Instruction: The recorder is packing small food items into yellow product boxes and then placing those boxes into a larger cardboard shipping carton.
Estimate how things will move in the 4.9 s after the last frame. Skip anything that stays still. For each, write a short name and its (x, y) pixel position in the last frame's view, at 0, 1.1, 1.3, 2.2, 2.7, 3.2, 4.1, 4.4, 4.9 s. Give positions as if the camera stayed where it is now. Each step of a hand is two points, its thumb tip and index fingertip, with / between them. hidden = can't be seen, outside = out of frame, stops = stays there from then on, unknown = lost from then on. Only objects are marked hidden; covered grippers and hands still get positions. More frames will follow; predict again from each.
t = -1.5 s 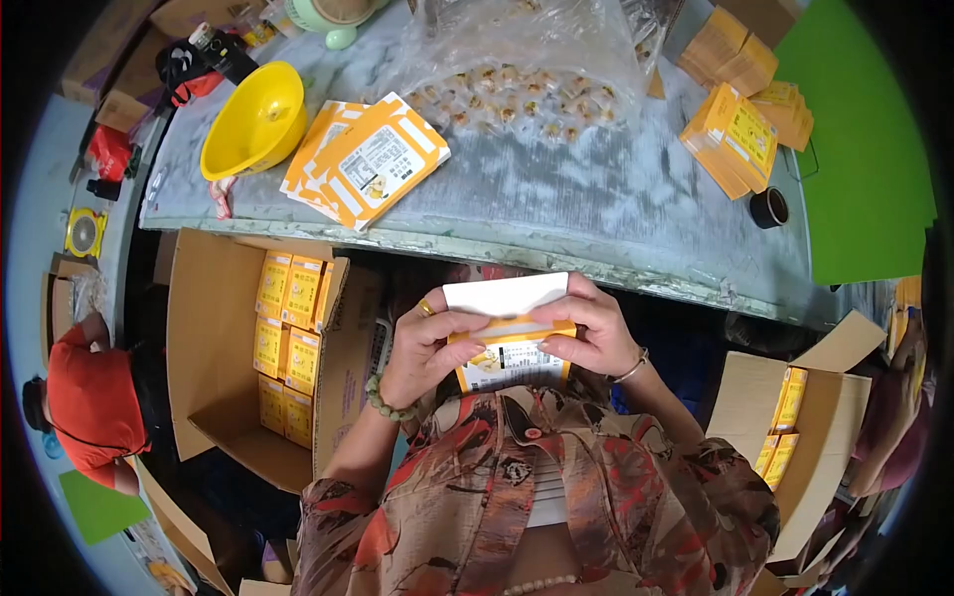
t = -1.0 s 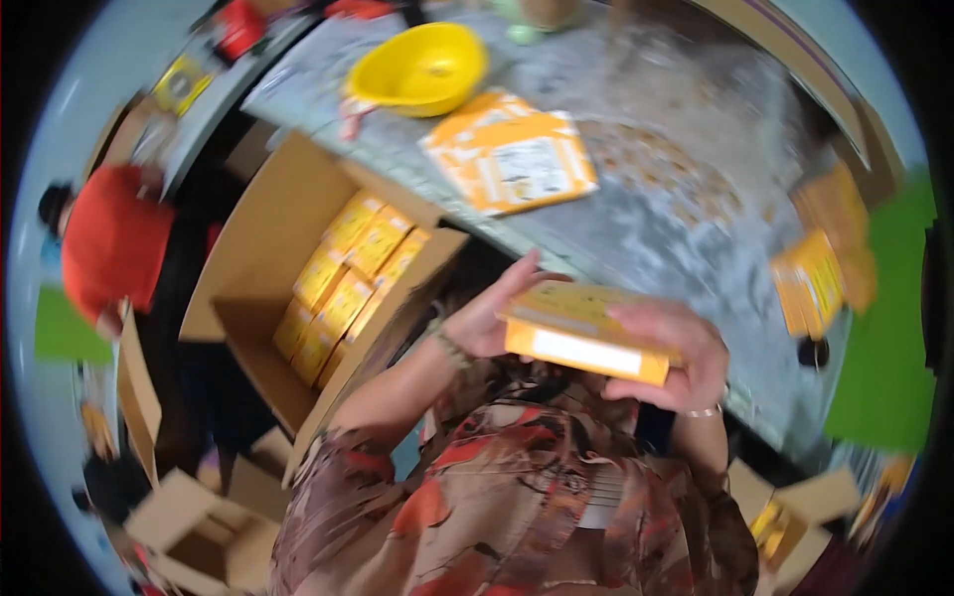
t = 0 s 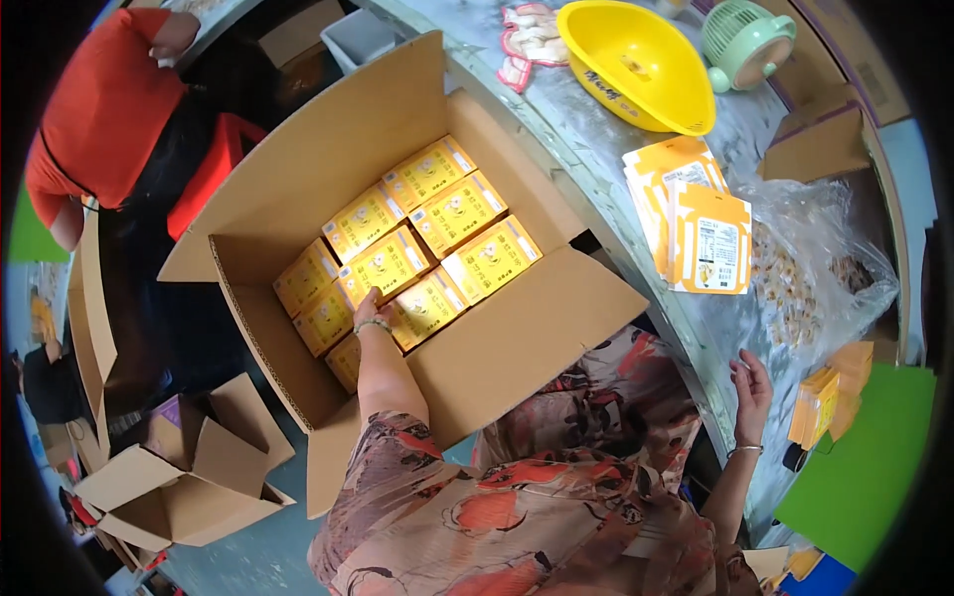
yellow product box: (710, 240) (710, 240) (710, 240) (701, 241) (739, 313) (711, 442) (702, 439) (712, 446) (697, 387)
left hand: (372, 283)/(376, 289) (341, 263)/(330, 268) (379, 279)/(349, 258) (664, 277)/(687, 248) (705, 310)/(727, 268) (690, 430)/(717, 390) (689, 386)/(685, 376) (698, 413)/(704, 398) (670, 359)/(668, 347)
right hand: (738, 374)/(744, 353) (740, 351)/(740, 339) (744, 355)/(744, 343) (717, 239)/(731, 228) (754, 307)/(763, 304) (714, 451)/(722, 429) (729, 423)/(736, 397) (722, 432)/(724, 416) (759, 307)/(770, 298)

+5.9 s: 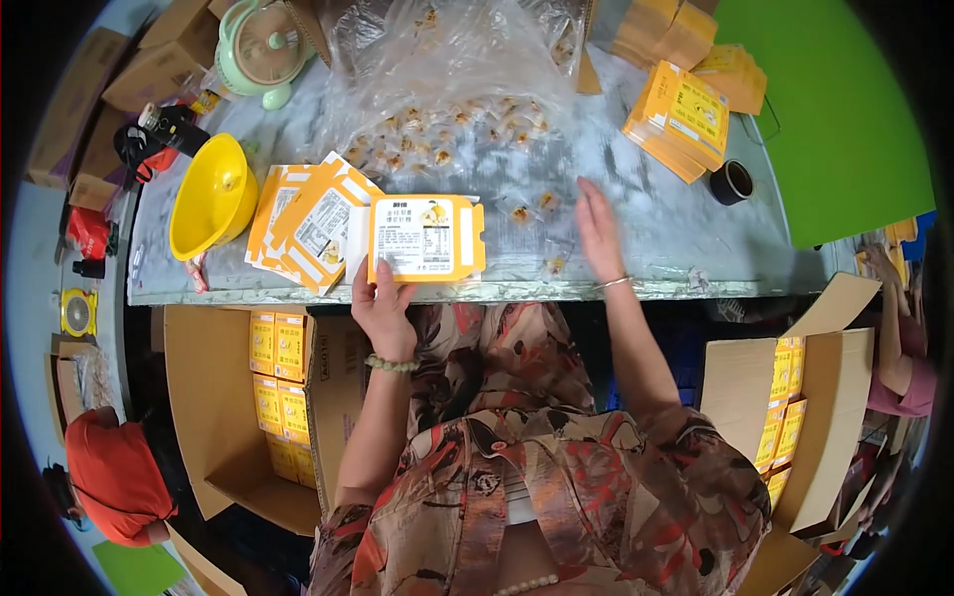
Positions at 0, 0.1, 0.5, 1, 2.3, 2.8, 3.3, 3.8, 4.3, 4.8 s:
yellow product box: (422, 238) (430, 229) (457, 221) (457, 216) (433, 230) (383, 238) (412, 249) (434, 246) (469, 222) (550, 268)
bunch of wrapped candies: (540, 221) (537, 218) (530, 235) (514, 225) hidden hidden hidden hidden hidden hidden
bunch of wrapped candies: hidden hidden hidden hidden hidden hidden (543, 210) (548, 206) (520, 219) hidden
left hand: (379, 266)/(377, 254) (389, 254)/(384, 242) (410, 239)/(407, 229) (406, 242)/(409, 232) (394, 261)/(390, 248) (359, 293)/(374, 274) (370, 292)/(377, 277) (383, 285)/(388, 274) (420, 253)/(416, 241) (420, 300)/(403, 268)
right hand: (572, 206)/(577, 184) (553, 217)/(564, 191) (549, 224)/(561, 193) (497, 234)/(488, 206) (504, 201)/(510, 180) (495, 147)/(494, 123) (540, 223)/(534, 182) (578, 191)/(576, 172) (522, 205)/(524, 188) (518, 234)/(474, 173)

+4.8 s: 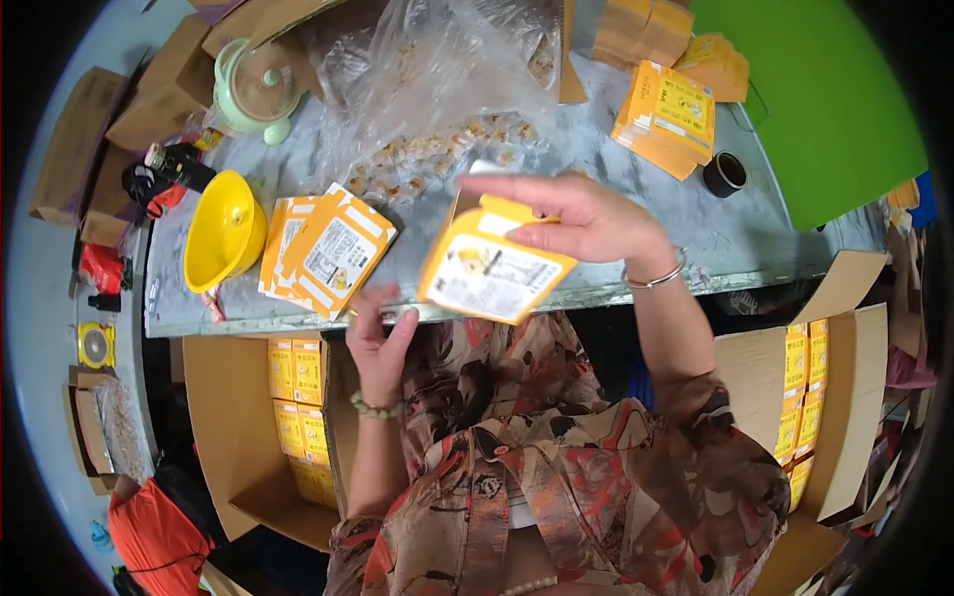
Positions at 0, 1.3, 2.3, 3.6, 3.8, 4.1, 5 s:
yellow product box: (492, 261) (269, 418) (312, 449) (309, 433) (309, 433) (309, 433) hidden
yellow product box: (337, 252) (337, 252) (337, 252) (337, 252) (337, 252) (342, 242) (466, 384)
left hand: (426, 313)/(409, 284) (398, 375)/(403, 357) (349, 458)/(348, 457) (361, 406)/(361, 405) (299, 365)/(293, 360) (375, 284)/(350, 255) (453, 388)/(432, 344)
right hand: (509, 243)/(463, 190) (480, 377)/(465, 330) (460, 265)/(450, 245) (455, 259)/(452, 249) (414, 213)/(415, 204) (363, 214)/(363, 190) (510, 368)/(504, 360)

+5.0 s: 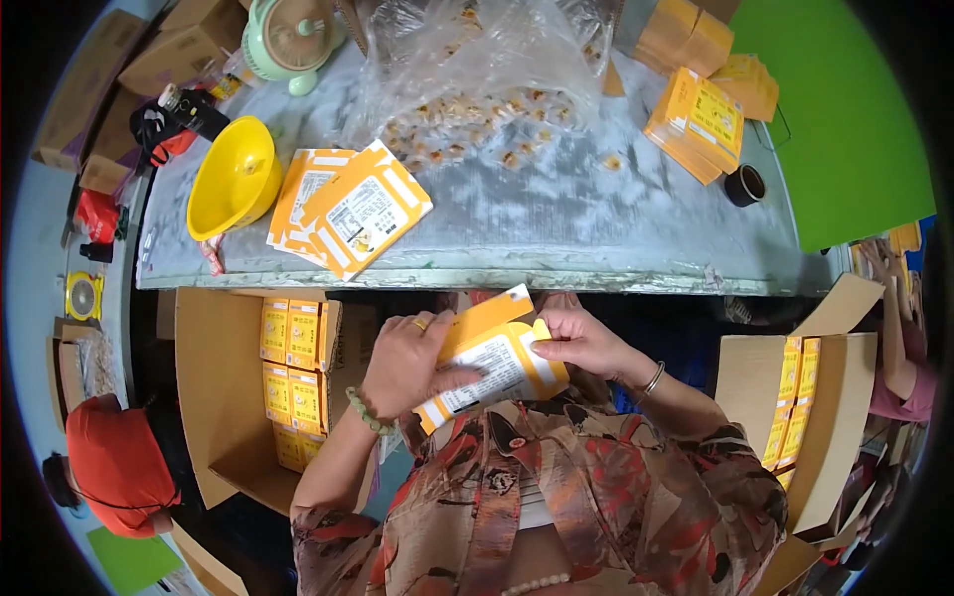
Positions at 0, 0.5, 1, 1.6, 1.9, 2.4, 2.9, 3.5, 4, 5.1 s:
yellow product box: (489, 359) (482, 331) (475, 351) (430, 302) (434, 269) (430, 262) (429, 249) (435, 239) (444, 224) (443, 238)
bunch of wrapped candies: hidden hidden hidden (520, 124) (518, 186) (549, 219) (549, 219) (546, 217) (548, 223) hidden
left hand: (472, 363)/(453, 316) (457, 335)/(429, 299) (436, 331)/(445, 314) (388, 319)/(389, 299) (389, 292)/(390, 277) (383, 283)/(387, 274) (385, 275)/(385, 265) (393, 264)/(391, 253) (403, 249)/(400, 239) (398, 279)/(409, 264)
right hand: (532, 346)/(525, 337) (518, 291)/(525, 249) (510, 318)/(496, 294) (517, 124)/(522, 103) (514, 217)/(511, 173) (594, 211)/(591, 190) (604, 216)/(609, 195) (558, 215)/(558, 186) (607, 205)/(606, 185) (593, 175)/(602, 154)

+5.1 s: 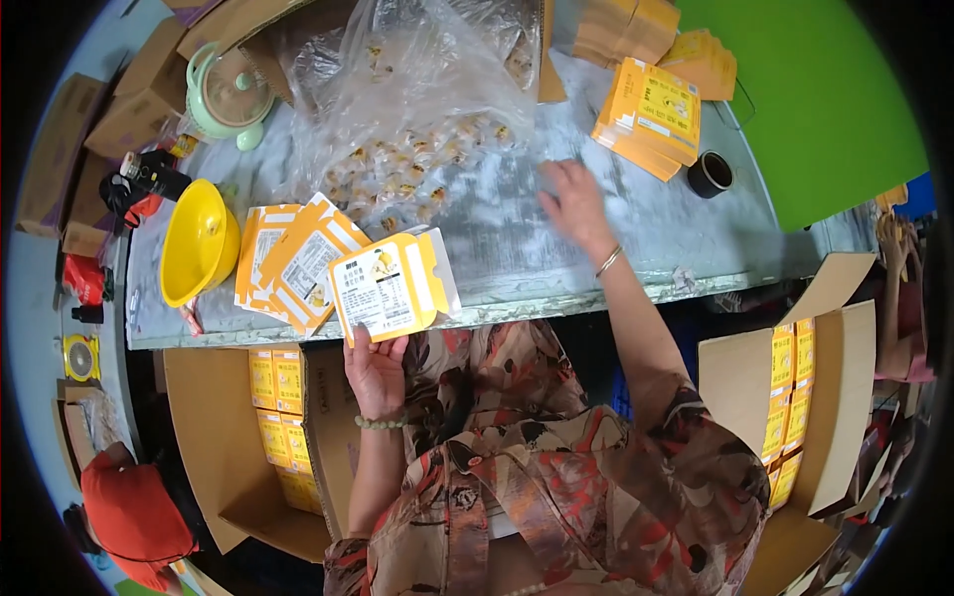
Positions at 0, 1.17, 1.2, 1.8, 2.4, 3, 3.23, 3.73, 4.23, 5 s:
yellow product box: (391, 285) (426, 252) (431, 249) (402, 273) (434, 393) (422, 415) (428, 423) (343, 427) (267, 474) (286, 489)
left hand: (353, 331)/(364, 313) (396, 286)/(393, 273) (400, 282)/(397, 271) (409, 316)/(412, 284) (415, 396)/(360, 346) (392, 404)/(397, 374) (412, 428)/(421, 406) (313, 386)/(344, 352) (278, 486)/(278, 495) (317, 491)/(319, 497)
right hand: (541, 192)/(548, 168) (518, 211)/(519, 192) (508, 216)/(511, 198) (435, 244)/(397, 228) (475, 306)/(452, 275) (468, 384)/(450, 364) (473, 417)/(454, 389) (420, 469)/(342, 429) (399, 306)/(375, 275) (424, 303)/(415, 284)

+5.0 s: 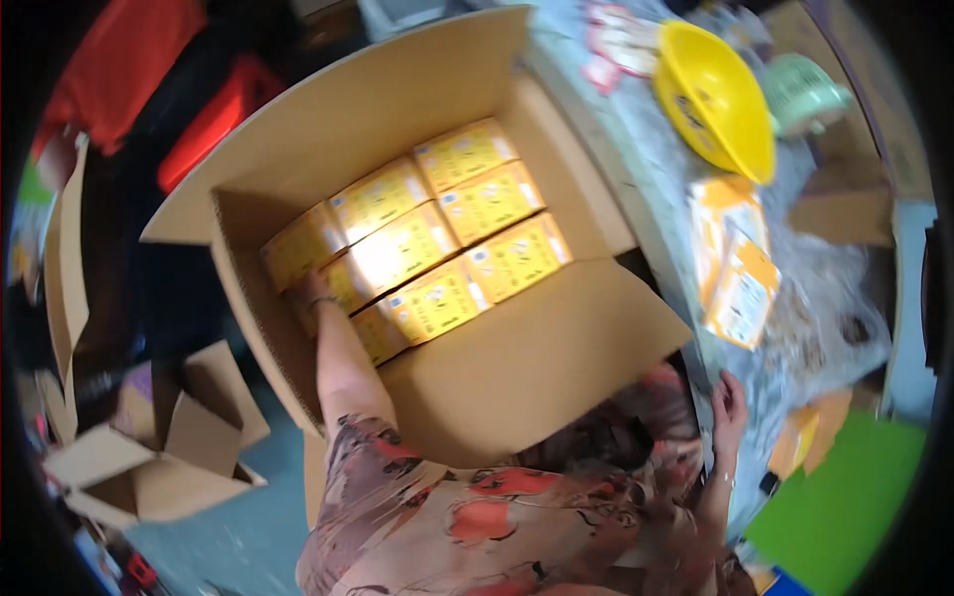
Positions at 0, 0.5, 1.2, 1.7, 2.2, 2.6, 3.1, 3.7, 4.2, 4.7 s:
yellow product box: (742, 295) (736, 289) (759, 324) (710, 475) (715, 457) (723, 470) (703, 426) (751, 432) (714, 384) (717, 382)
bunch of wrapped candies: hidden hidden hidden hidden hidden hidden (760, 313) (746, 396) stops
left hand: (296, 282)/(285, 286) (687, 291)/(707, 250) (708, 328)/(741, 305) (693, 475)/(711, 441) (714, 423)/(717, 400) (719, 440)/(722, 426) (687, 404)/(688, 384) (715, 438)/(742, 406) (694, 366)/(694, 348) (697, 363)/(695, 349)
right hand: (713, 384)/(719, 367) (750, 283)/(754, 276) (762, 329)/(768, 321) (709, 485)/(708, 466) (720, 446)/(730, 423) (726, 457)/(726, 444) (743, 318)/(751, 304) (761, 417)/(769, 409) (741, 423)/(756, 416) (725, 404)/(750, 388)

